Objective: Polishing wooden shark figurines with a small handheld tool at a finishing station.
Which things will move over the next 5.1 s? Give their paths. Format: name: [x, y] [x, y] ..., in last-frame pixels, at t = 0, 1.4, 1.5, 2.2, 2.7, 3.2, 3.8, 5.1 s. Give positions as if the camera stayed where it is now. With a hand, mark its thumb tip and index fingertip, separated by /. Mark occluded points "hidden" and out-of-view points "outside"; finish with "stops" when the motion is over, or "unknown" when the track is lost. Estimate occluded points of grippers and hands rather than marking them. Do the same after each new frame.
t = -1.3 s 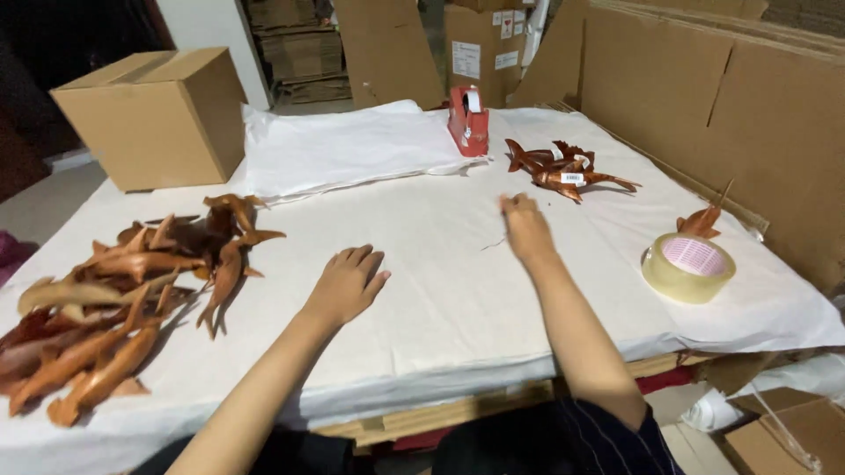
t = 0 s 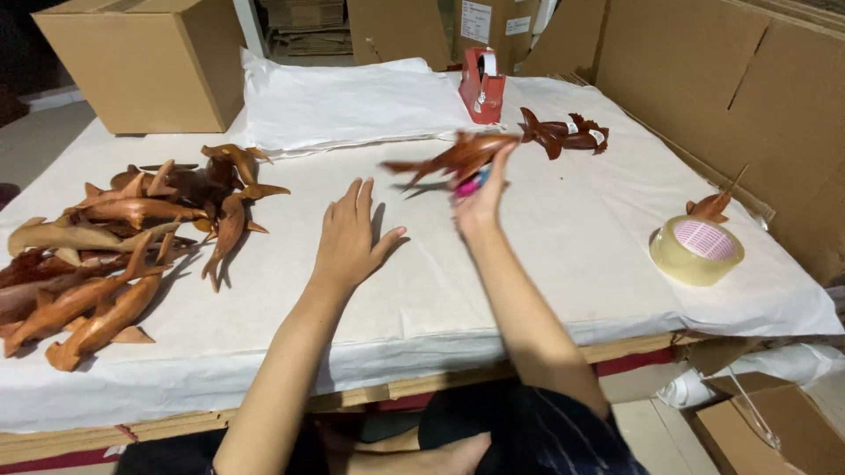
reddish-brown wooden shark with barcode sticker: [462, 156] [405, 216] [401, 217] [420, 226] [398, 236] [418, 239] [415, 223] [409, 210]
pink and blue polishing cloth: [473, 181] [433, 184] [430, 184] [464, 198] [432, 237] [457, 208] [437, 209] [394, 204]
left hand: [405, 225]/[368, 180] [393, 229]/[383, 209] [395, 228]/[384, 209] [410, 237]/[402, 215] [392, 215]/[392, 210] [409, 225]/[410, 215] [404, 227]/[402, 208] [398, 241]/[375, 184]
right hand: [514, 139]/[475, 151] [438, 202]/[431, 199] [427, 204]/[415, 194] [473, 188]/[462, 190] [424, 220]/[409, 224] [447, 200]/[449, 188] [424, 212]/[423, 198] [396, 229]/[384, 221]

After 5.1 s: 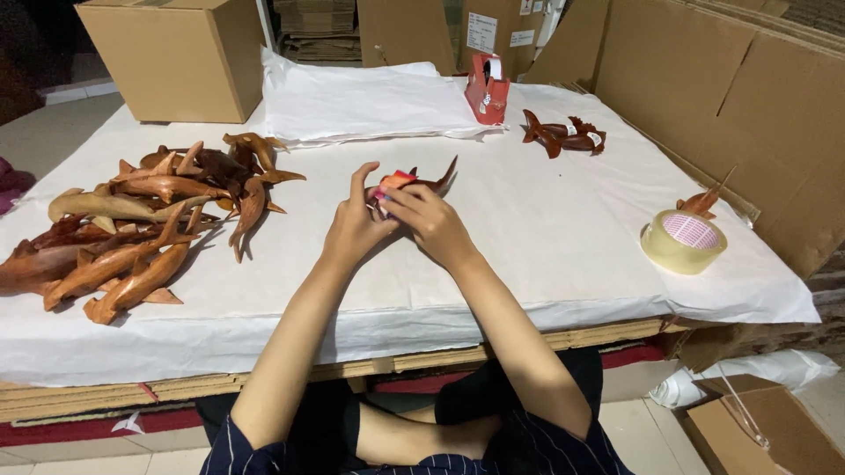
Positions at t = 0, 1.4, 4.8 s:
reddish-brown wooden shark with barcode sticker: [407, 193] [378, 186] [389, 197]
pink and blue polishing cloth: [392, 187] [426, 203] [502, 198]
left hand: [394, 225]/[375, 168] [361, 183]/[353, 169] [365, 189]/[351, 185]
right hand: [393, 212]/[383, 204] [421, 205]/[413, 189] [586, 456]/[577, 413]

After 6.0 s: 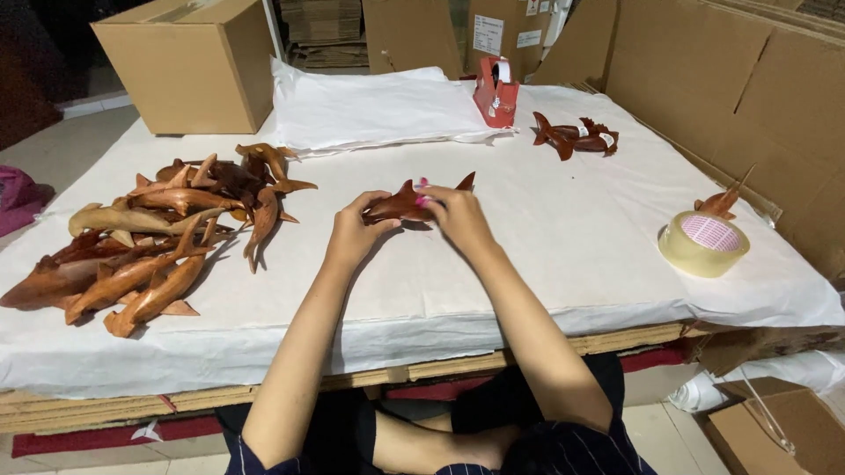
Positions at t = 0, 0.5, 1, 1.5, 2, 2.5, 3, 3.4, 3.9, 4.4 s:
reddish-brown wooden shark with barcode sticker: [409, 207] [419, 209] [416, 210] [413, 209] [416, 213] [426, 222] [428, 220] [423, 219] [428, 216] [428, 210]
pink and blue polishing cloth: [425, 194] [456, 187] [476, 190] [472, 199] [454, 188] [440, 205] [456, 195] [442, 216] [455, 214] [494, 190]
left hand: [402, 224]/[392, 196] [397, 225]/[400, 199] [391, 205]/[379, 196] [394, 229]/[393, 193] [411, 226]/[404, 205] [424, 232]/[406, 216] [423, 232]/[404, 223] [421, 229]/[406, 218] [420, 227]/[405, 209] [413, 222]/[404, 201]
right hand: [425, 203]/[417, 191] [452, 192]/[458, 188] [469, 195]/[472, 186] [469, 205]/[470, 195] [459, 194]/[450, 183] [445, 210]/[425, 193] [461, 194]/[446, 184] [443, 210]/[434, 206] [454, 213]/[444, 210] [510, 199]/[498, 184]

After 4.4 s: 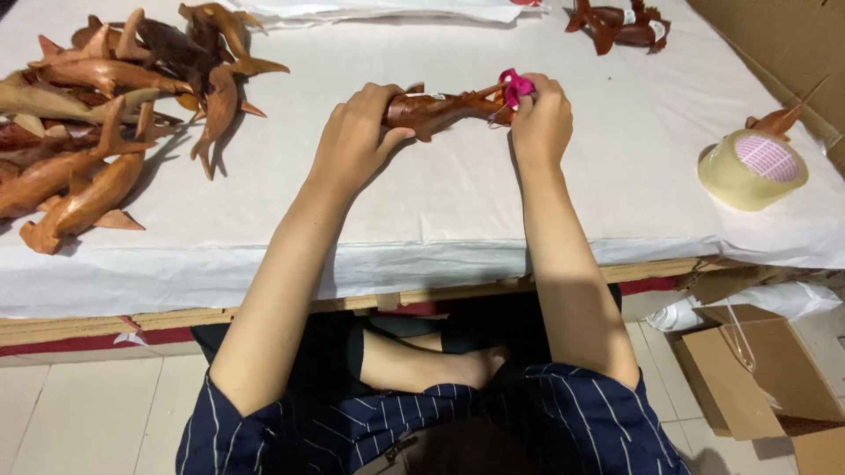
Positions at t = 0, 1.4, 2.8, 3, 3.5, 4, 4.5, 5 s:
reddish-brown wooden shark with barcode sticker: [433, 111] [422, 93] [417, 99] [424, 114] [423, 127] [430, 128] [431, 127] [432, 111]
pink and blue polishing cloth: [516, 90] [516, 77] [484, 99] [511, 95] [443, 124] [457, 114] [452, 123] [524, 85]
left hand: [413, 127]/[403, 98] [402, 124]/[402, 87] [392, 128]/[394, 85] [408, 145]/[411, 105] [420, 140]/[415, 122] [417, 141]/[419, 119] [422, 141]/[403, 124] [413, 134]/[400, 100]
right hand: [534, 103]/[521, 82] [528, 93]/[528, 51] [487, 97]/[482, 83] [515, 110]/[525, 67] [454, 118]/[423, 104] [450, 118]/[442, 88] [450, 121]/[445, 103] [530, 88]/[529, 72]

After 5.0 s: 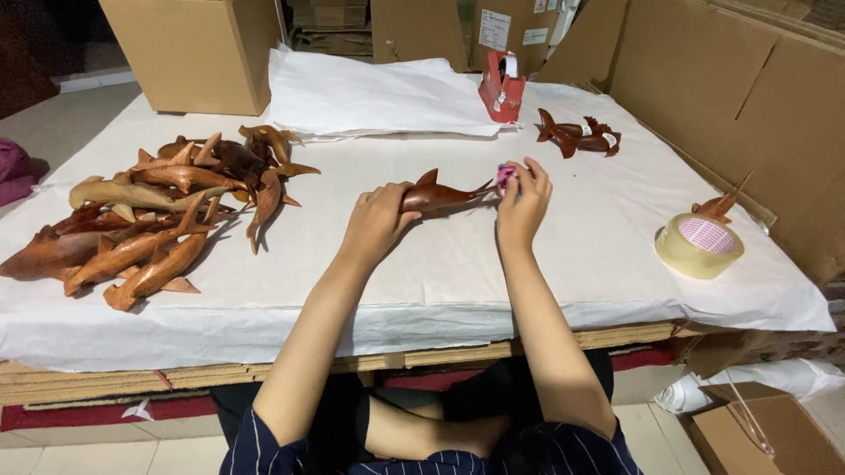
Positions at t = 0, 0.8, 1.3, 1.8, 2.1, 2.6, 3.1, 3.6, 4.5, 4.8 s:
reddish-brown wooden shark with barcode sticker: [436, 198] [433, 209] [433, 213] [431, 211] [429, 209] [428, 209] [419, 195] [422, 196] [415, 200] [410, 206]
pink and blue polishing cloth: [507, 178] [471, 204] [475, 204] [458, 205] [457, 206] [451, 213] [449, 197] [416, 218] [476, 202] [420, 229]
left hand: [420, 215]/[411, 189] [425, 218]/[417, 197] [424, 227]/[420, 198] [422, 232]/[419, 196] [422, 229]/[409, 205] [424, 229]/[410, 209] [429, 212]/[412, 184] [417, 215]/[420, 185] [415, 207]/[410, 185] [407, 210]/[408, 202]
right hand: [512, 180]/[510, 169] [470, 203]/[469, 192] [484, 203]/[481, 190] [463, 212]/[454, 190] [461, 215]/[449, 194] [457, 216]/[444, 196] [462, 195]/[450, 173] [421, 215]/[409, 197] [478, 186]/[488, 177] [410, 220]/[405, 190]

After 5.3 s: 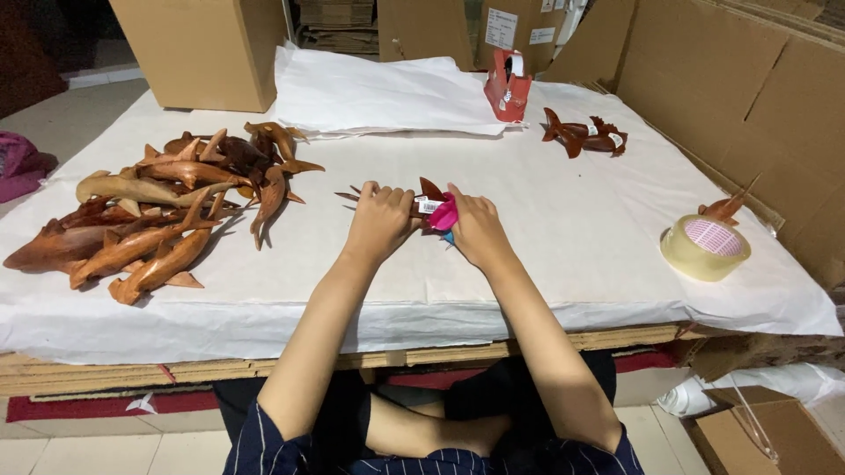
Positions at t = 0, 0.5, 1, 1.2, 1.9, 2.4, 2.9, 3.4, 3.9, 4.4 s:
reddish-brown wooden shark with barcode sticker: [420, 207] [410, 186] [426, 205] [427, 204] [428, 203] [418, 183] [436, 192] [441, 199] [440, 212] [461, 179]
pink and blue polishing cloth: [445, 215] [489, 196] [463, 219] [472, 218] [473, 201] [471, 196] [463, 215] [483, 183] [460, 204] [487, 197]
left hand: [420, 216]/[410, 198] [414, 202]/[394, 179] [424, 209]/[416, 191] [420, 214]/[418, 189] [432, 217]/[417, 191] [418, 200]/[405, 175] [429, 207]/[425, 178] [432, 211]/[429, 188] [433, 201]/[439, 199] [450, 232]/[435, 172]
right hand: [453, 214]/[450, 185] [501, 198]/[489, 166] [466, 193]/[446, 185] [471, 188]/[470, 182] [475, 185]/[468, 180] [482, 186]/[471, 186] [471, 207]/[475, 178] [484, 198]/[489, 177] [455, 204]/[453, 199] [479, 186]/[482, 188]

